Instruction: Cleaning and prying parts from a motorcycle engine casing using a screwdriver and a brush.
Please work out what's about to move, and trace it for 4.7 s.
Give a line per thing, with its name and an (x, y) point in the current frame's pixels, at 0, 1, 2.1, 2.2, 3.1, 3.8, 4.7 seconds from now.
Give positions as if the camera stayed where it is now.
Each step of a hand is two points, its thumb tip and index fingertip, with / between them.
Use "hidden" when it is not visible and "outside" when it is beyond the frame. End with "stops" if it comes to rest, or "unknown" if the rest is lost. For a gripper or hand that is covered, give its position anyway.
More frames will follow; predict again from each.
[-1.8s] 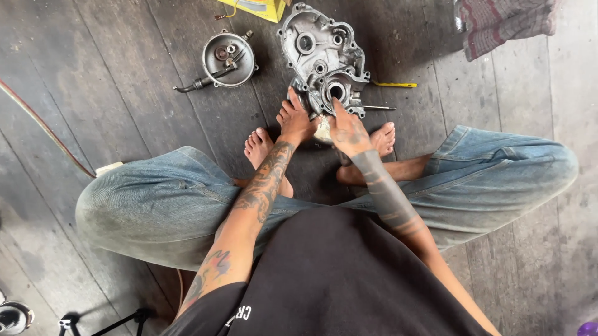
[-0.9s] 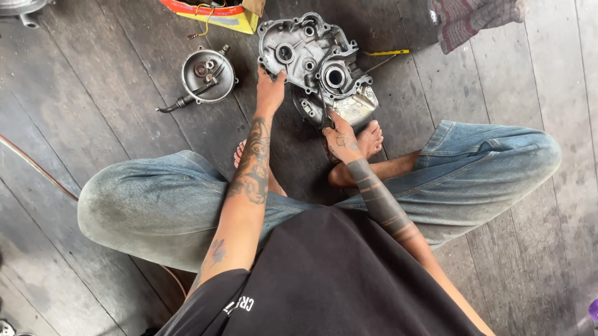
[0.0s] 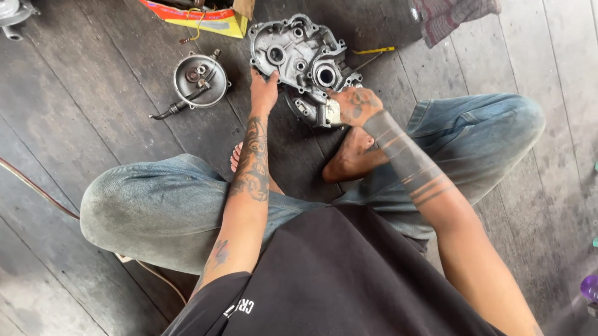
wooden-handled screwdriver: (336, 94) (315, 93) (310, 85) (303, 84) (320, 62) (337, 2) (319, 26)
right hand: (338, 107)/(330, 95) (313, 94)/(324, 87) (316, 94)/(311, 85) (302, 96)/(304, 77) (315, 66)/(316, 53) (321, 15)/(324, 21) (319, 28)/(320, 31)

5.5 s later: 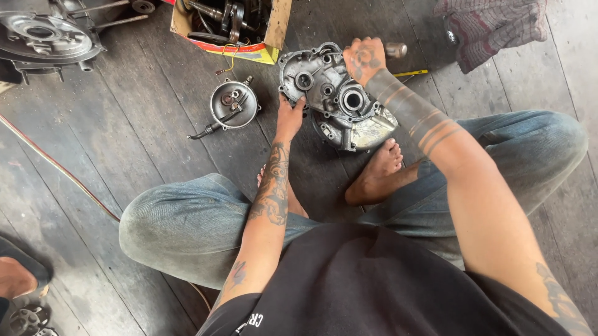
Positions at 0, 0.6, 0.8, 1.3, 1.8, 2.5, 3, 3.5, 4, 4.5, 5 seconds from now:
wooden-handled screwdriver: (370, 51) (371, 40) (356, 34) (365, 32) (364, 34) (353, 44) (364, 41) (367, 46) (365, 37) (376, 73) (330, 88)
right hand: (353, 53)/(356, 63) (351, 49)/(354, 52) (340, 47)/(341, 53) (345, 41)/(351, 46) (345, 42)/(350, 48) (343, 52)/(346, 56) (347, 52)/(348, 56) (345, 48)/(349, 60) (345, 46)/(353, 49) (352, 76)/(354, 74) (326, 83)/(327, 70)

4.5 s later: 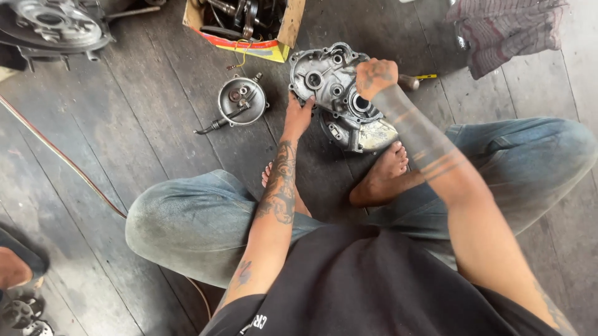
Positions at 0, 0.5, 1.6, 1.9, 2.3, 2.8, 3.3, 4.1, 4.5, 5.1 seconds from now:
wooden-handled screwdriver: (385, 77) (339, 89) (335, 99) (332, 100) (329, 109) (320, 107) (345, 85) (345, 84) (333, 79) (327, 80)
right hand: (361, 78)/(363, 77) (335, 84)/(337, 72) (325, 83)/(325, 75) (324, 84)/(321, 76) (327, 91)/(323, 83) (320, 85)/(318, 79) (340, 86)/(346, 76) (338, 83)/(333, 74) (320, 77)/(322, 75) (311, 74)/(319, 79)

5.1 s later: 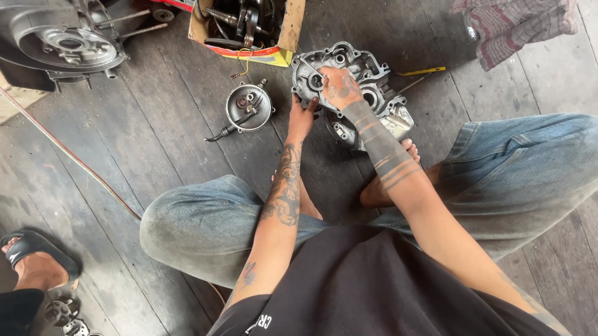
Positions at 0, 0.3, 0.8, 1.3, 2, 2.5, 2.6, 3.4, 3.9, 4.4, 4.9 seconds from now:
wooden-handled screwdriver: (329, 80) (326, 79) (318, 93) (317, 111) (317, 109) (316, 109) (315, 109) (313, 107) (316, 104) (317, 101) (324, 87)
left hand: (320, 96)/(298, 92) (320, 96)/(298, 93) (312, 102)/(299, 92) (311, 106)/(298, 92) (316, 101)/(300, 90) (316, 104)/(300, 90) (314, 104)/(299, 91) (313, 111)/(298, 94) (315, 102)/(299, 93) stops
right hand: (312, 75)/(320, 80) (320, 75)/(321, 74) (315, 88)/(308, 71) (308, 86)/(305, 70) (308, 91)/(306, 67) (309, 88)/(304, 68) (309, 88)/(303, 69) (306, 85)/(302, 67) (304, 90)/(308, 66) (304, 89)/(309, 63) (322, 75)/(318, 55)

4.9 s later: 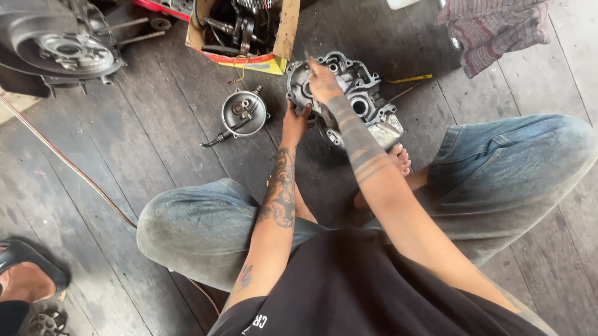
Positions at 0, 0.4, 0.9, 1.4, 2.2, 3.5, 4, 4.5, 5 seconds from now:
silver engine casing: (342, 103) (336, 104) (329, 112) (311, 126) (305, 129) stops
wooden-handled screwdriver: (318, 89) (391, 93) (401, 132) (396, 131) (341, 107) (340, 101) (340, 101) (340, 103) (337, 99)
left hand: (308, 106)/(302, 99) (317, 112)/(290, 112) (310, 117)/(283, 108) (288, 117)/(272, 100) (296, 100)/(279, 85) (304, 99)/(285, 92) stops
right hand: (315, 77)/(312, 58) (391, 89)/(391, 71) (402, 118)/(401, 103) (397, 118)/(397, 104) (344, 105)/(334, 83) (344, 102)/(335, 75) (343, 99)/(337, 79) (344, 105)/(333, 79) (342, 98)/(337, 81)

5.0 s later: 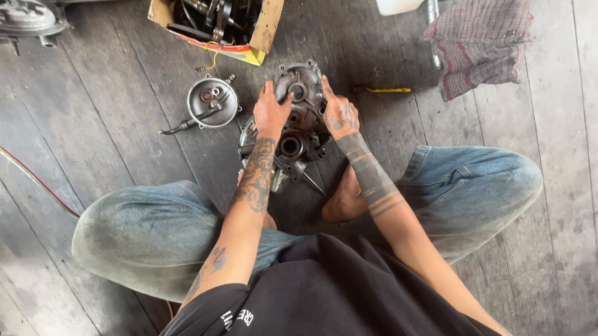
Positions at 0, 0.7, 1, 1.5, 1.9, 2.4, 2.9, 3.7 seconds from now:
wooden-handled screwdriver: (327, 100) (327, 97) (333, 101) (332, 101) (341, 113) (356, 100) stops
right hand: (333, 100)/(330, 82) (332, 106)/(326, 83) (336, 107)/(330, 82) (335, 96)/(326, 80) (339, 95)/(326, 77) (341, 96)/(326, 74) (342, 88)/(325, 68) (341, 89)/(327, 80)

